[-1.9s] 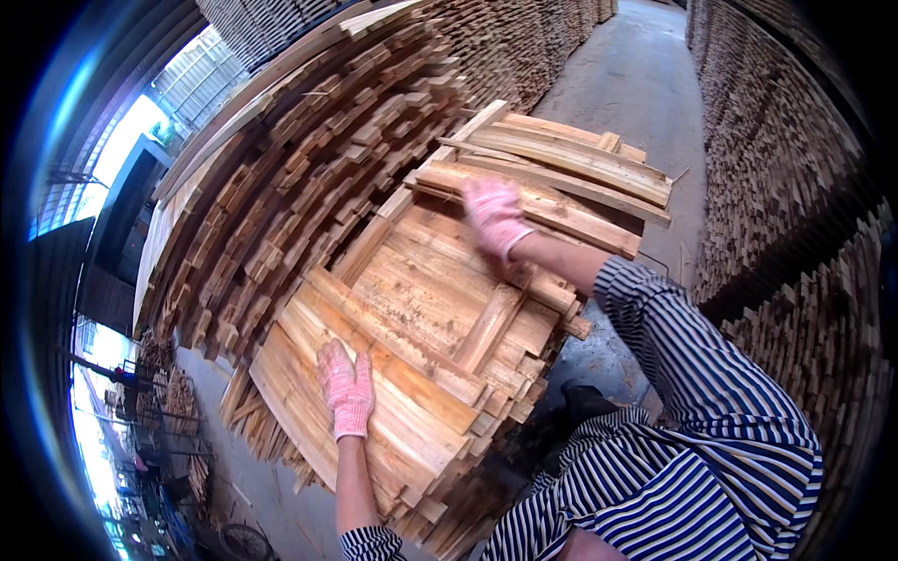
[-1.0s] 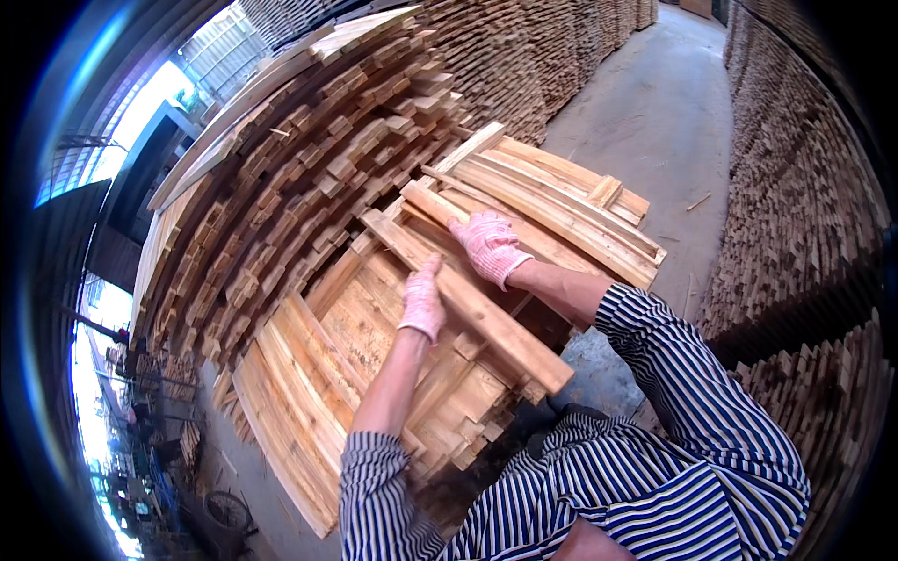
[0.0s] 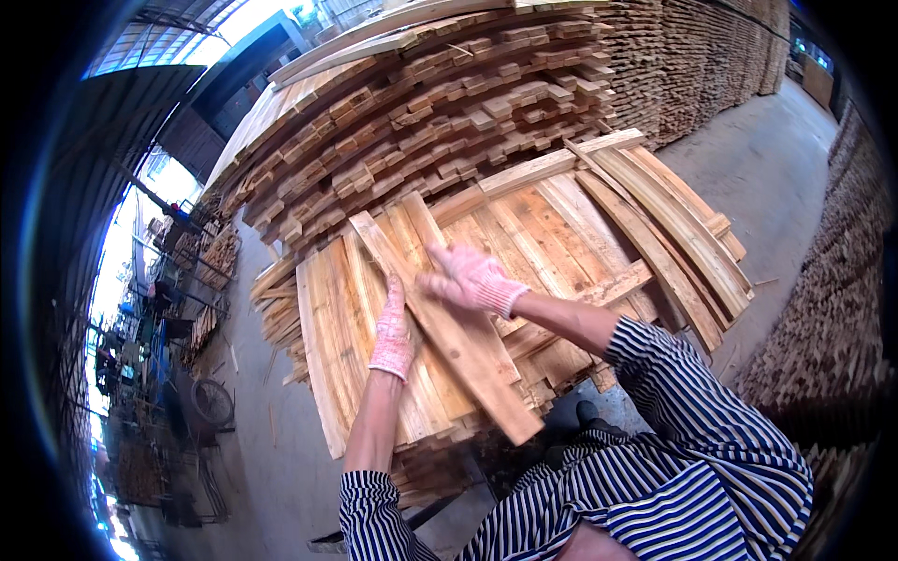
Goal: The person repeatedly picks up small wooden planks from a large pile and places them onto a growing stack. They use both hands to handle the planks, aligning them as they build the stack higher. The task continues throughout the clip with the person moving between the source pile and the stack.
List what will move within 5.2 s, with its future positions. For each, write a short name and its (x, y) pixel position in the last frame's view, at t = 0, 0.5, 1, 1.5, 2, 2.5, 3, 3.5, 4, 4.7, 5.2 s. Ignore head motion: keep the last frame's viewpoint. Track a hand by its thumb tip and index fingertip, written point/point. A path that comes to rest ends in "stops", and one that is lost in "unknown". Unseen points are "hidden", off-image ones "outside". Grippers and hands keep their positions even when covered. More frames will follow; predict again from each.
tan wooden plank: (446, 332) (474, 284) (474, 283) (474, 283) (474, 283) (474, 283) hidden hidden hidden hidden hidden
golden wooden plank: (463, 288) (507, 293) (497, 289) hidden hidden hidden hidden hidden hidden hidden hidden
brownish wooden plank: (655, 255) (655, 255) (649, 238) (498, 271) (494, 274) (494, 274) (494, 274) (494, 274) hidden hidden hidden
thick pale wooden plank: (681, 231) (681, 231) (681, 231) (681, 231) (681, 231) (679, 237) (602, 244) (462, 311) (478, 311) (529, 266) (518, 276)
yellowish wooden plank: hidden hidden hidden hidden (686, 218) (692, 230) (681, 233) (623, 233) (515, 272) (505, 279) (505, 279)
thin wooden strip: (657, 224) (657, 224) (657, 224) (657, 224) (657, 224) (665, 232) (617, 251) (549, 277) (460, 310) (441, 247) (445, 257)
flat light wooden plank: hidden hidden hidden hidden hidden hidden (671, 242) (671, 242) (671, 242) (671, 242) (647, 235)
left hand: (402, 268)/(429, 268) (461, 263)/(443, 239) (455, 264)/(437, 241) (457, 264)/(440, 240) (496, 236)/(476, 224) (667, 196)/(649, 207) (570, 175)/(574, 198) (396, 233)/(432, 242) (436, 248)/(439, 251) (450, 242)/(459, 244) (443, 247)/(453, 247)
right hand: (432, 275)/(442, 238) (477, 262)/(481, 249) (641, 219)/(645, 208) (472, 229)/(488, 231) (665, 196)/(678, 189) (669, 206)/(678, 200) (660, 215)/(663, 198) (604, 226)/(598, 198) (466, 268)/(477, 232) (511, 236)/(510, 222) (625, 216)/(622, 199)

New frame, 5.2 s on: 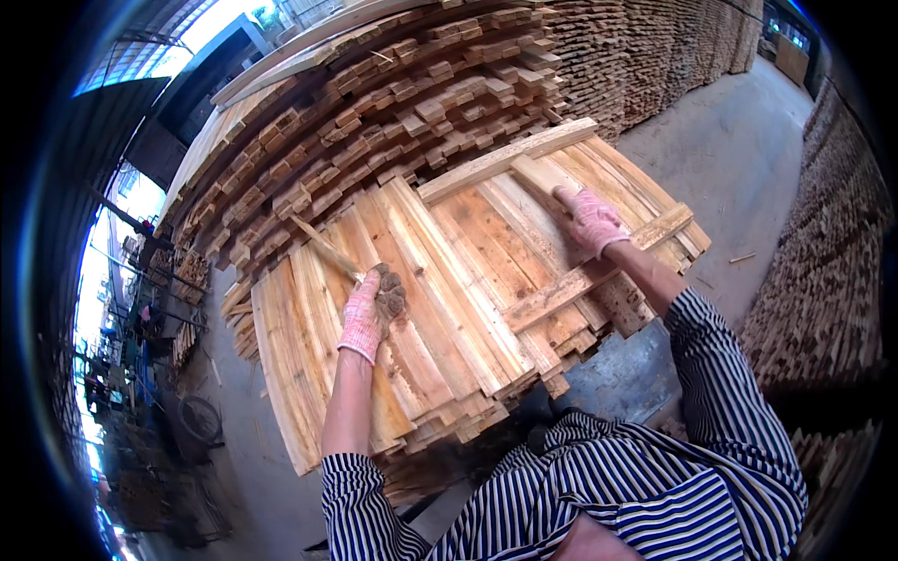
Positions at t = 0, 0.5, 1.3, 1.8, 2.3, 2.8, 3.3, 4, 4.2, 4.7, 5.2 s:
thin wooden strip: (368, 285) (340, 300) hidden hidden hidden hidden hidden hidden hidden hidden hidden
flat light wooden plank: (586, 231) (473, 267) (525, 210) (525, 210) hidden hidden hidden hidden hidden hidden hidden
left hand: (371, 270)/(382, 268) (353, 287)/(365, 282) outside (375, 548)/(374, 560) (366, 545)/(382, 551) (326, 524)/(337, 535) (261, 435)/(266, 439) (246, 312)/(260, 314) (251, 304)/(265, 307) (250, 308)/(263, 314) (244, 324)/(262, 324)
right hand: (559, 215)/(555, 197) (421, 237)/(428, 218) (441, 205)/(433, 175) (425, 242)/(428, 202) (461, 228)/(464, 191) (472, 249)/(490, 212) (302, 299)/(302, 260) (263, 294)/(269, 277) (259, 268)/(262, 254) (253, 268)/(270, 264) (252, 321)/(274, 306)

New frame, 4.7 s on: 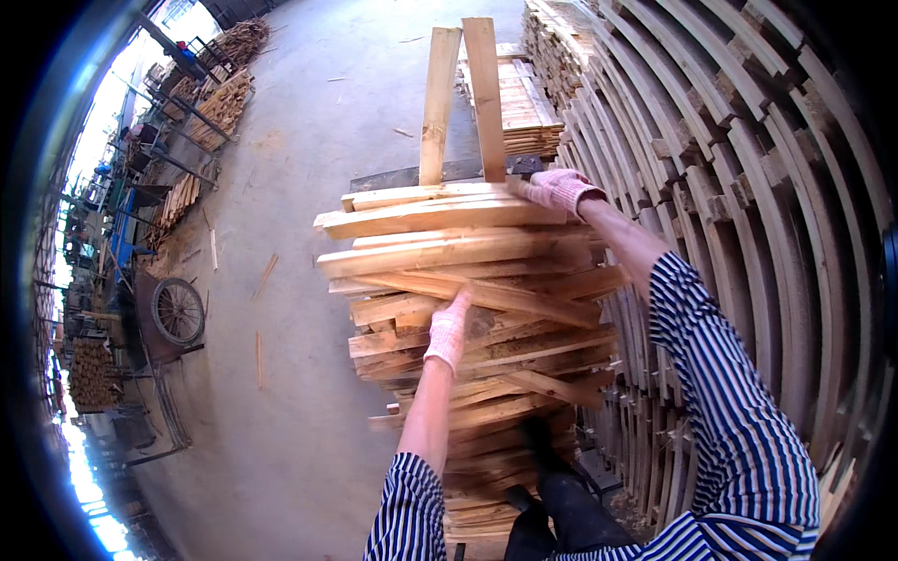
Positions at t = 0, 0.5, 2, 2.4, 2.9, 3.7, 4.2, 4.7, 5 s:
bundle of wooden planks: (463, 259) (462, 304) (640, 522) hidden hidden hidden (818, 515) stops
light brown wooden plank: hidden hidden hidden hidden hidden hidden (838, 488) (846, 422) (850, 427)
left hand: (466, 284)/(471, 293) (462, 337)/(480, 327) (472, 519)/(463, 470) unknown
right hand: (510, 188)/(538, 195) (520, 358)/(554, 318) outside/(669, 551) unknown

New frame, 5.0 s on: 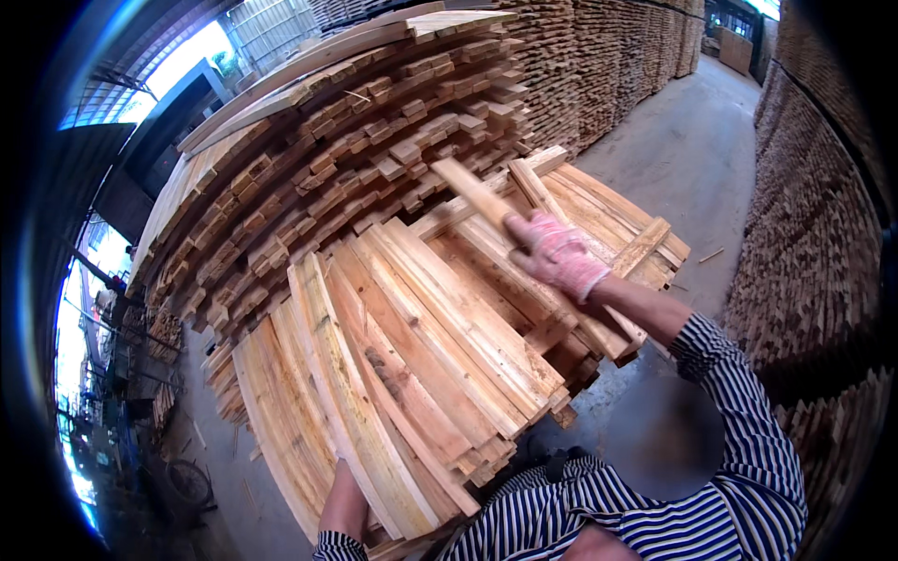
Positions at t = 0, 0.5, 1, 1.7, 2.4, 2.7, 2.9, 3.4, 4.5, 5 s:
bundle of wooden planks: (368, 400) (366, 404) (431, 366) (447, 343) (447, 354) (452, 347) (444, 356) (442, 352) (498, 304) hidden
light brown wooden plank: (530, 252) (470, 302) (470, 302) hidden hidden hidden hidden hidden hidden hidden
narrow reddish wooden plank: (572, 245) (573, 259) (485, 278) (491, 281) (497, 284) (497, 284) (497, 284) (497, 284) hidden hidden
wide tan wooden plank: hidden hidden hidden (526, 265) (569, 238) (569, 234) (549, 240) (507, 280) hidden hidden
reddish wooden plank: hidden hidden hidden hidden (599, 237) (599, 237) (599, 237) (575, 238) (531, 263) (527, 276)
left hand: (333, 369)/(375, 347) (332, 390)/(374, 366) (366, 351)/(415, 326) (395, 315)/(418, 300) (390, 321)/(416, 310) (394, 317)/(422, 305) (387, 326)/(414, 315) (392, 322)/(415, 308) (446, 263)/(471, 261) (515, 277)/(471, 259)
right hand: (515, 258)/(515, 234) (542, 242)/(541, 205) (445, 271)/(452, 237) (526, 243)/(507, 244) (554, 240)/(545, 213) (557, 234)/(549, 199) (541, 241)/(528, 212) (525, 242)/(524, 221) (507, 267)/(509, 253) (545, 244)/(539, 226)

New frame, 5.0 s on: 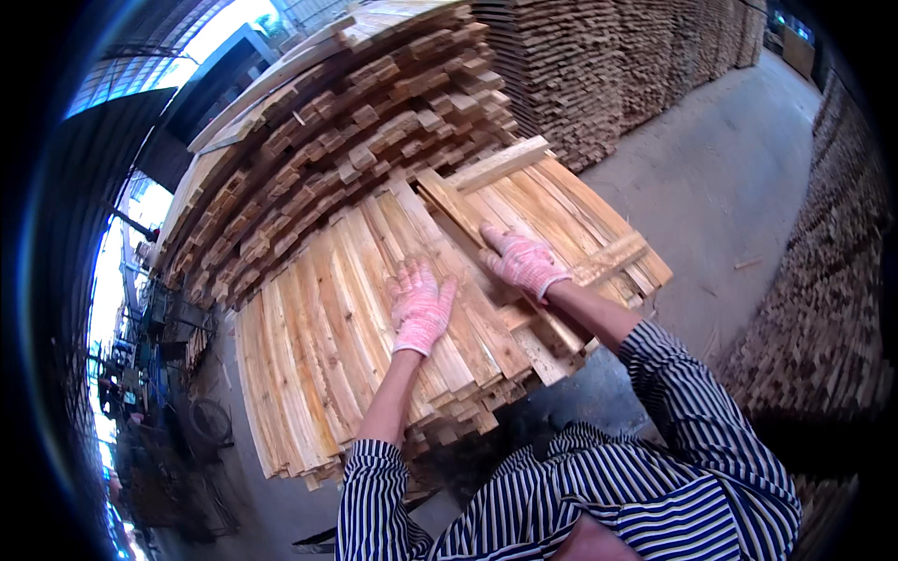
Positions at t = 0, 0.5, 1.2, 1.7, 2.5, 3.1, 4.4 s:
honey-colored wooden plank: (501, 259) (479, 263) hidden hidden hidden hidden hidden
left hand: (454, 282)/(419, 258) (467, 311)/(429, 277) (428, 538)/(431, 538) (392, 531)/(401, 530) (417, 505)/(426, 503) (396, 483)/(408, 467) (379, 489)/(387, 482)
right hand: (482, 253)/(485, 232) (466, 250)/(466, 227) (412, 272)/(398, 235) (379, 520)/(375, 511) (406, 465)/(413, 458) (401, 458)/(406, 443) (381, 484)/(387, 468)

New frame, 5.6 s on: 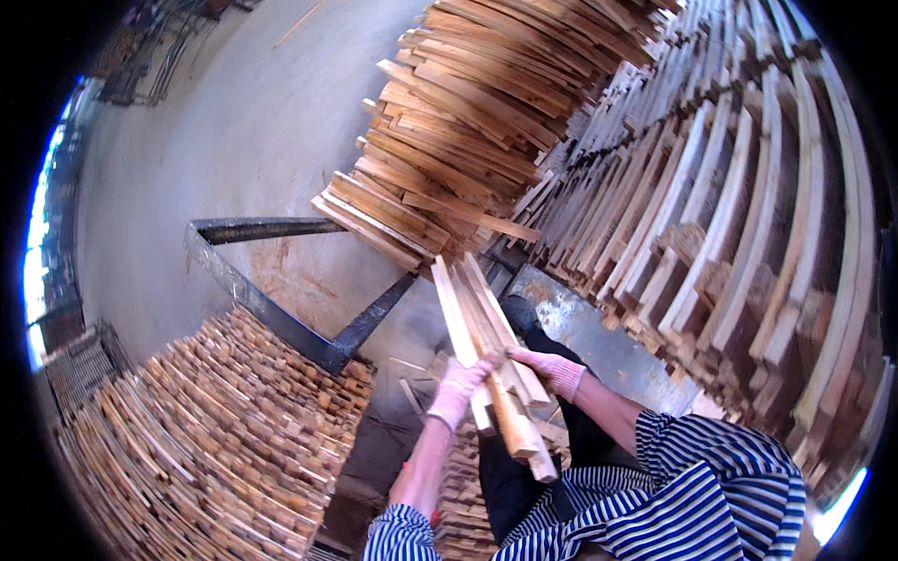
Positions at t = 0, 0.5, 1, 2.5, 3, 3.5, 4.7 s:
bundle of pale wooden planks: (488, 358) (529, 411) (551, 371) hidden (857, 428) hidden hidden
cream wooden plank: hidden hidden hidden hidden hidden (845, 402) (826, 440)
left hand: (494, 355)/(482, 353) (527, 398)/(512, 393) (541, 356)/(547, 359) unknown
right hand: (508, 348)/(496, 363) (547, 393)/(527, 403) (549, 346)/(545, 361) unknown

